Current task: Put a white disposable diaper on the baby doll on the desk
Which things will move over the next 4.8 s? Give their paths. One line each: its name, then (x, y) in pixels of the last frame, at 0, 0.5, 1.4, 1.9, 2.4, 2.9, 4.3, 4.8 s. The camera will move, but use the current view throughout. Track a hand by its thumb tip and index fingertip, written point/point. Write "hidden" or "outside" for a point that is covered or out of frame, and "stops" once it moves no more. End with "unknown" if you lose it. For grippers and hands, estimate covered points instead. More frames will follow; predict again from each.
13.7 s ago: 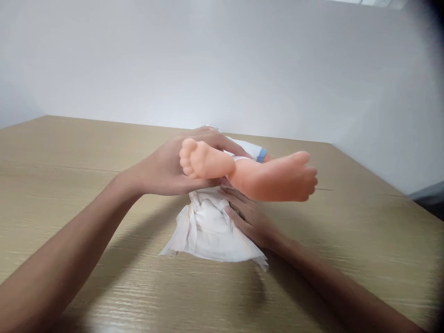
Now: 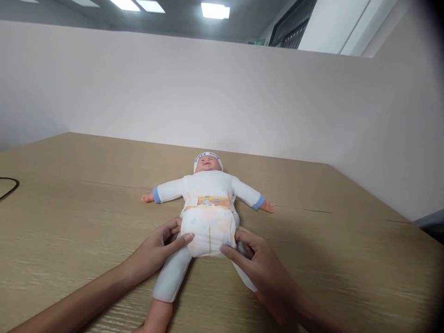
baby doll in white outfit: (208, 211) (208, 211) (208, 211) (208, 211) (208, 211) (208, 211) (232, 290) hidden
white disposable diaper: (210, 227) (208, 229) (209, 229) (210, 230) (210, 227) (212, 228) (244, 298) outside
left hand: (194, 234)/(196, 234) (199, 257)/(193, 234) (199, 254)/(198, 247) (196, 255)/(204, 240) (187, 233)/(186, 227) (191, 223)/(202, 200) (175, 247)/(178, 234) unknown
right hand: (222, 244)/(221, 248) (216, 260)/(218, 250) (219, 257)/(219, 254) (224, 258)/(216, 242) (246, 247)/(232, 241) (233, 232)/(230, 204) (273, 247)/(261, 217) unknown

